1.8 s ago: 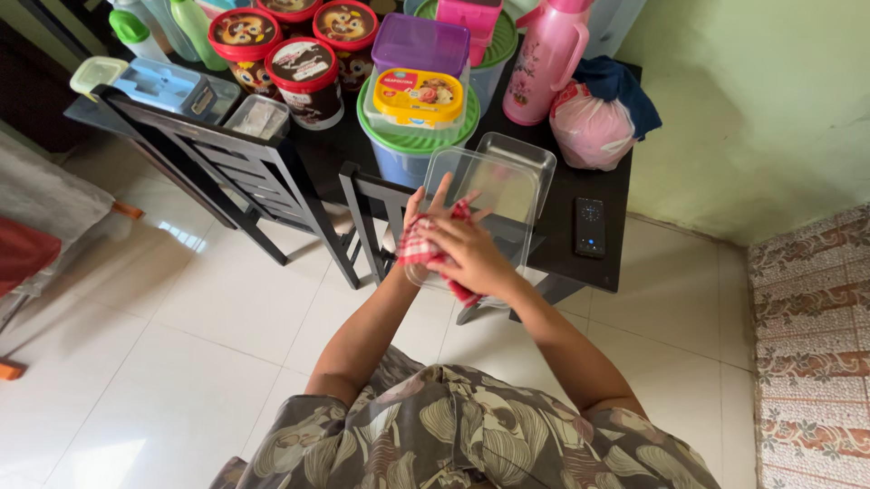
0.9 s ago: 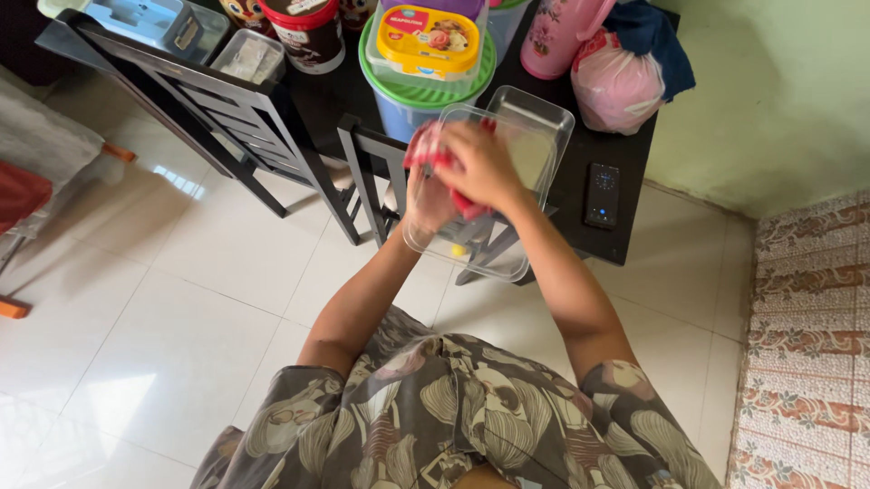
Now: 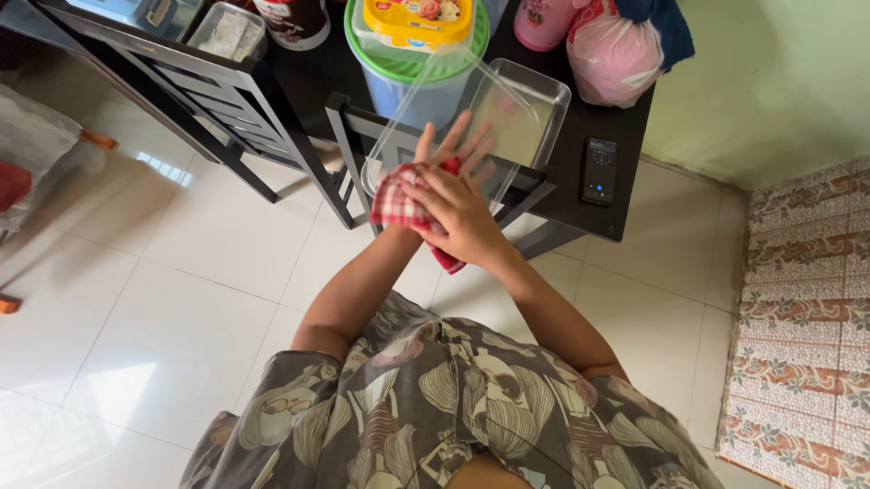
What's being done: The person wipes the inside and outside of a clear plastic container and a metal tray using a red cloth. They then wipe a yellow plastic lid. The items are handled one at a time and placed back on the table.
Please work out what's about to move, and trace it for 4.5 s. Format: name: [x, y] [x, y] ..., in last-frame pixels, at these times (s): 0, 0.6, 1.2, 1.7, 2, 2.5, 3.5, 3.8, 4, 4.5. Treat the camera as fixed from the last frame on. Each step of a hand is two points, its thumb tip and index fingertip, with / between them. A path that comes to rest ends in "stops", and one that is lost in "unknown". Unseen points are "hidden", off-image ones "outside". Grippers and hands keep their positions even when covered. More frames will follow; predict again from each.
red checkered cloth: [408, 204] [491, 132] [493, 169] [522, 177] [600, 152] [470, 145] [498, 73] [451, 55] outside [419, 5]
clear plastic lid: [451, 147] [465, 131] [497, 98] [485, 96] [486, 119] [482, 162] [489, 161] [440, 128] [333, 57] outside
left hand: [425, 126]/[473, 114] [417, 119]/[488, 105] [467, 92]/[463, 41] [428, 95]/[422, 48] [408, 108]/[433, 78] [418, 126]/[453, 116] [440, 144]/[471, 118] [407, 116]/[425, 79] [290, 69]/[292, 15] outside
right hand: [424, 206]/[423, 180] [483, 142]/[510, 110] [480, 176]/[511, 134] [554, 160]/[543, 148] [594, 149]/[613, 136] [459, 165]/[465, 135] [465, 97]/[469, 56] [438, 74]/[440, 34] outside outside

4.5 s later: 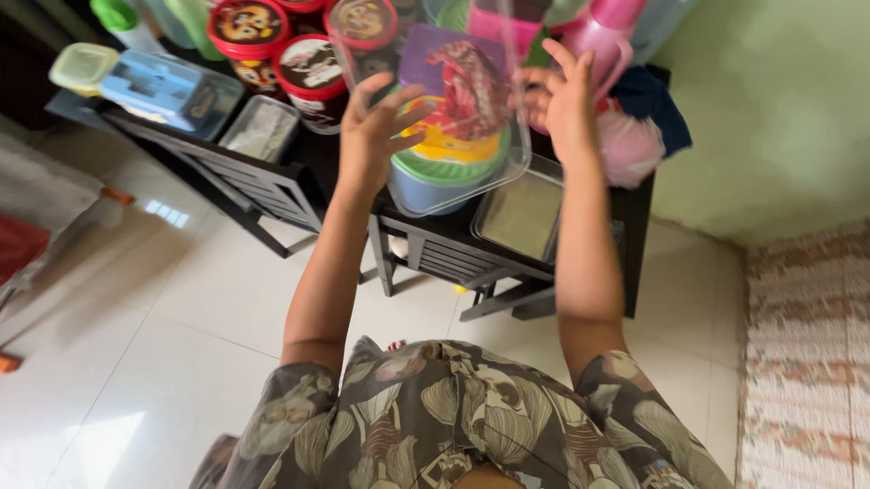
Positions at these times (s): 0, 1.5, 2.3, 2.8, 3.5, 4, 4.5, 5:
clear plastic lid: [432, 98] [540, 204] [581, 173] [619, 174] [604, 196] [609, 168] [545, 199] [518, 222]
metal tray: [523, 211] [530, 210] [572, 179] [610, 178] [595, 200] [604, 171] [543, 200] [518, 224]
left hand: [393, 104]/[389, 77] [493, 215]/[486, 205] [525, 183]/[513, 179] [559, 148]/[557, 139] [589, 141]/[590, 134] [548, 154]/[530, 168] [512, 200]/[495, 199] [529, 193]/[519, 175]
right hand: [568, 69]/[543, 50] [570, 205]/[565, 198] [605, 195]/[600, 192] [622, 209]/[606, 210] [677, 170]/[656, 165] [676, 184]/[648, 175] [561, 212]/[567, 206] [575, 210]/[587, 196]

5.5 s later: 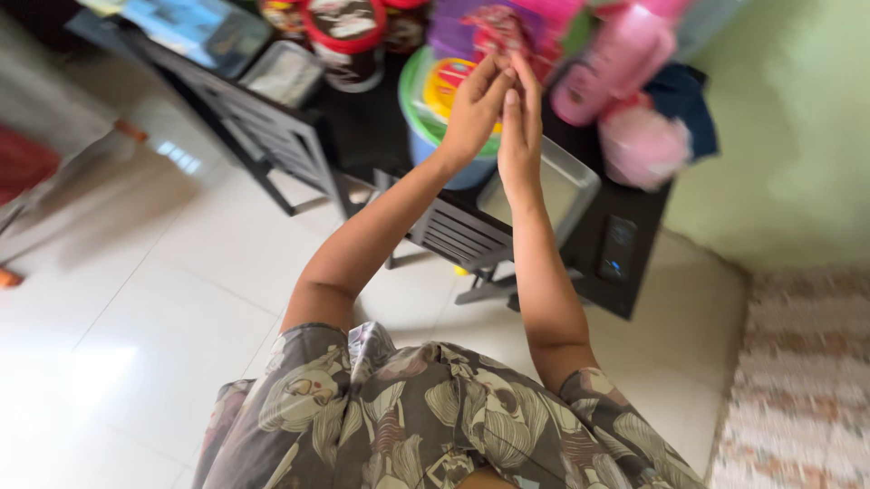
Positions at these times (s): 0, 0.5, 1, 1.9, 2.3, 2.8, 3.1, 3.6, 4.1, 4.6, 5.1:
red checkered cloth: [506, 38] [506, 38] [506, 38] [506, 38] [506, 38] [506, 38] [506, 38] [506, 38] [526, 95] [385, 49] [466, 77]
metal tray: [228, 43] [228, 43] [228, 43] [250, 105] [221, 65] [228, 14] outside outside [312, 30] [370, 45] [428, 111]
clear plastic lid: [228, 41] [228, 41] [228, 41] [250, 104] [221, 64] [229, 13] outside outside [314, 28] [371, 42] [428, 108]
blue lunch box: [179, 22] [179, 22] [187, 60] [170, 62] [159, 68] [206, 94] [194, 83] [155, 45] stops
left hand: [509, 71]/[520, 69] [245, 42]/[257, 38] [151, 67]/[149, 64] [155, 75]/[140, 76] [142, 79]/[131, 86] [206, 97]/[185, 111] [159, 46]/[163, 60] outside [250, 28]/[276, 16] [318, 63]/[339, 44] [371, 110]/[390, 96]
right hand: [510, 92]/[516, 56] [232, 37]/[219, 21] [221, 54]/[238, 48] [265, 74]/[276, 67] [236, 45]/[242, 37] outside outside outside [503, 120]/[535, 81] [381, 97]/[385, 49] [437, 91]/[456, 46]

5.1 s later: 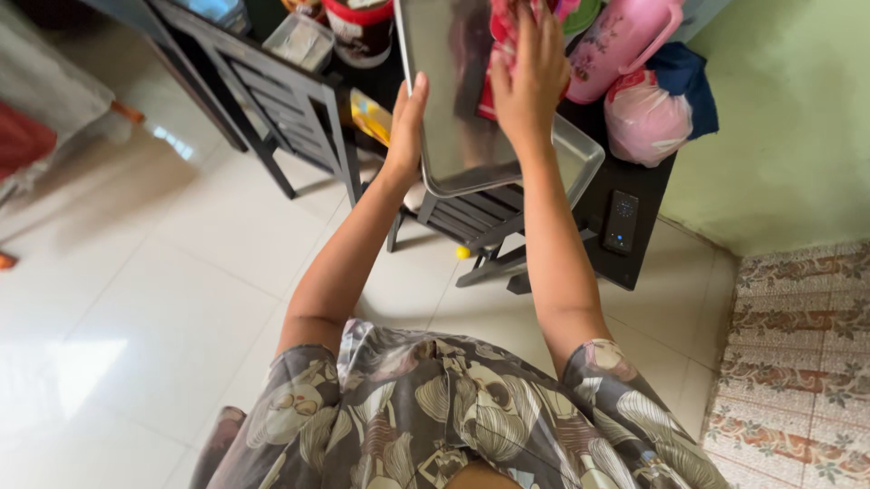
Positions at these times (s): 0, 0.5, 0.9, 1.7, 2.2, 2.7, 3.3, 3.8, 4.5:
red checkered cloth: [514, 48] [348, 19] outside outside outside outside [497, 2] [475, 31] [501, 85]
metal tray: [469, 84] [393, 51] outside outside outside outside [453, 53] [511, 115] [471, 59]
clear plastic lid: [469, 82] [392, 48] outside outside outside outside [454, 50] [511, 112] [471, 56]
yellow-lidded ice cream tub: [371, 118] [371, 118] [371, 118] [324, 55] [429, 19] [474, 52] [457, 50] [443, 49] [443, 49]
left hand: [413, 80]/[428, 69] [323, 21]/[345, 14] outside outside outside outside [393, 69]/[405, 43] [446, 123]/[465, 80] [428, 70]/[433, 48]
right hand: [483, 61]/[509, 12] [356, 49]/outside [390, 53]/[389, 54] [368, 103]/[369, 89] [492, 100]/[486, 65] [490, 110]/[494, 74] [472, 44]/outside [500, 67]/[499, 23] [510, 101]/[521, 82]

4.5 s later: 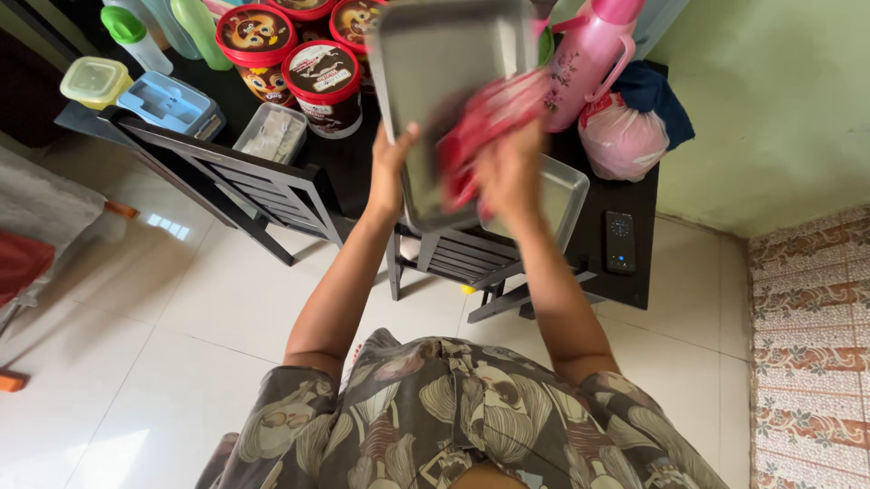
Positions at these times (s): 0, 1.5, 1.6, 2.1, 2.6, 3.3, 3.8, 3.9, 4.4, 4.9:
red checkered cloth: [487, 133] [533, 143] [504, 189] [509, 153] [455, 196] [574, 131] [576, 169] [582, 181] [651, 147] [692, 168]
metal tray: [453, 111] [427, 114] [397, 97] [461, 226] [482, 124] [483, 187] [484, 146] [490, 162] [540, 171] [578, 179]
clear plastic lid: [453, 109] [429, 111] [399, 95] [463, 224] [481, 121] [482, 184] [482, 144] [489, 159] [538, 169] [581, 178]
left hand: [415, 129]/[415, 106] [374, 135]/[393, 138] [355, 123]/[375, 125] [420, 199]/[437, 175] [429, 132]/[440, 125] [436, 160]/[447, 159] [424, 151]/[432, 144] [434, 155]/[441, 145] [480, 162]/[489, 161] [502, 142]/[537, 157]
right hand: [496, 143]/[504, 125] [530, 135]/[536, 114] [511, 159]/[516, 141] [501, 139]/[497, 101] [453, 213]/[452, 186] [569, 134]/[600, 100] [588, 133]/[577, 123] [594, 124]/[588, 117] [640, 128]/[649, 115] [689, 140]/[690, 144]

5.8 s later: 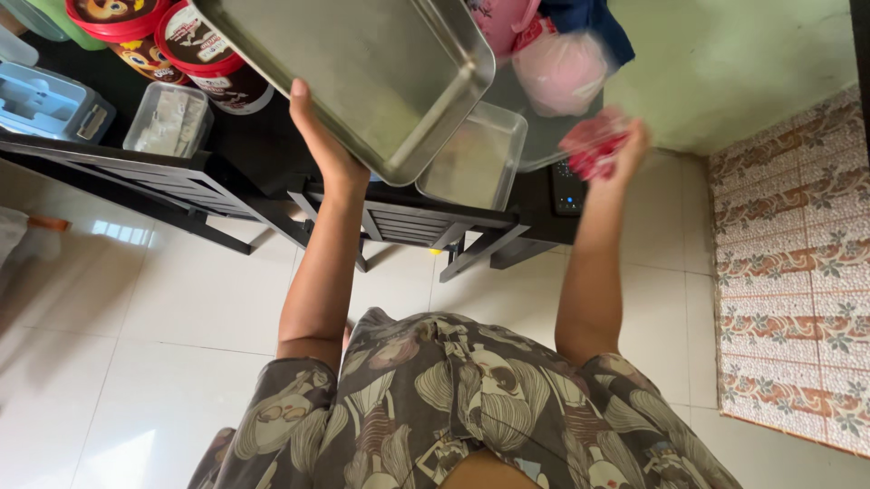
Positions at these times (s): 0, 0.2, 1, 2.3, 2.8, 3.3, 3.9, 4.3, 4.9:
red checkered cloth: [595, 144] [546, 175] [585, 107] [241, 185] [189, 292] [207, 295] [215, 229] [217, 219] [188, 240]
metal tray: [356, 61] [371, 71] [478, 106] [321, 221] [219, 231] [210, 231] [269, 272] [245, 248] [269, 255]
clear plastic lid: [533, 111] [502, 158] hidden [438, 169] stops
left hand: [303, 90]/[330, 69] [315, 102]/[341, 79] [432, 134]/[450, 125] [238, 216]/[267, 191] [142, 247]/[187, 217] [143, 250]/[183, 218] [189, 250]/[222, 224] [158, 250]/[192, 218] [182, 249]/[219, 226]
right hand: [644, 113]/[634, 109] [586, 140]/[580, 142] [591, 134]/[619, 94] [249, 234]/[237, 207] [194, 310]/[167, 289] [229, 289]/[205, 287] [211, 246]/[204, 218] [222, 230]/[213, 201] [208, 260]/[190, 240]

